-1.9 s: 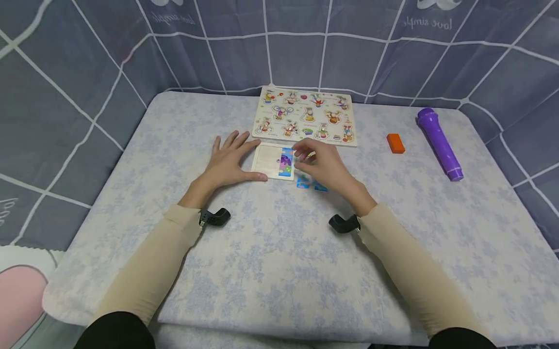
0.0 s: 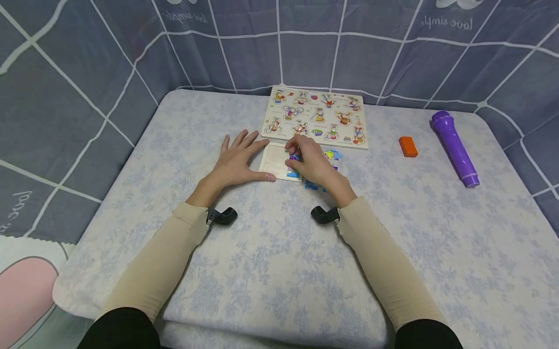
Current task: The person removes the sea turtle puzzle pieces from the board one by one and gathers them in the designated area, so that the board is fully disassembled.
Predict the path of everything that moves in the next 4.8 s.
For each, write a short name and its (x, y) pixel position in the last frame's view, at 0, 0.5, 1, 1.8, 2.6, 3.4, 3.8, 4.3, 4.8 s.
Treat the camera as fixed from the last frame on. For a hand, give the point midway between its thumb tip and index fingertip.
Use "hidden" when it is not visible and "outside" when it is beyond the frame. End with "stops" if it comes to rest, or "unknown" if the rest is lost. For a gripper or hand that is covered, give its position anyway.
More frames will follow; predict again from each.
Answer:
blue top corner puzzle piece: (295, 157) (295, 156) (296, 155) (296, 150) (319, 141) (350, 158) stops
right hand: (283, 155) (284, 155) (284, 156) (288, 150) (315, 141) (351, 155) (347, 157) (347, 157) (338, 151)

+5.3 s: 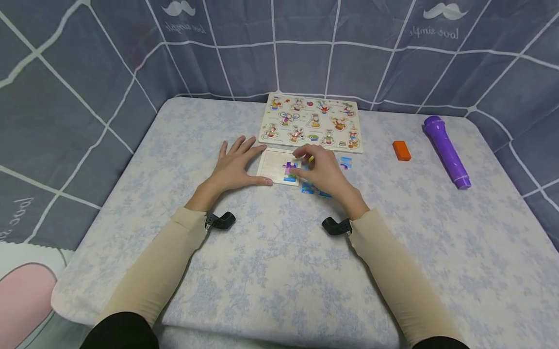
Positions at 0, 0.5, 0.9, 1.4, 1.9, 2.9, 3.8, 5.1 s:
purple edge puzzle piece: (291, 166) (290, 167) (291, 166) (290, 166) (290, 166) (304, 158) (346, 173) (347, 176)
right hand: (290, 163) (287, 167) (287, 166) (287, 166) (287, 167) (304, 158) (347, 171) (343, 177)

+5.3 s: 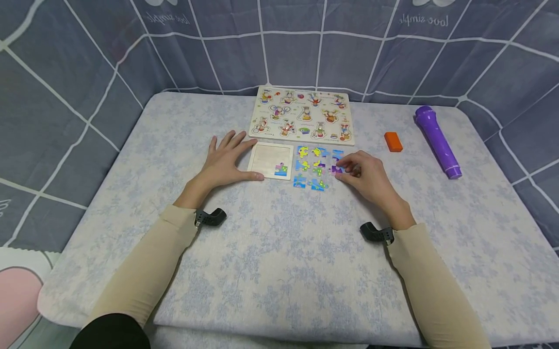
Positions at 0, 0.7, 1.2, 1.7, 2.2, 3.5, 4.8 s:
green and blue corner puzzle piece: (280, 171) (280, 171) (280, 171) (281, 171) (281, 171) (329, 169) (338, 185)
right hand: (336, 171) (338, 154) (281, 164) (273, 168) (274, 167) (326, 168) (331, 188)

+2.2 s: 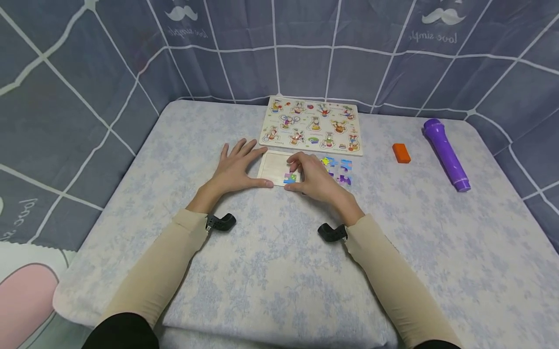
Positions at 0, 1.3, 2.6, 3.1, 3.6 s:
green and blue corner puzzle piece: (290, 178) (337, 178) (346, 193) stops
right hand: (283, 174) (335, 176) (339, 196) (342, 192) unknown

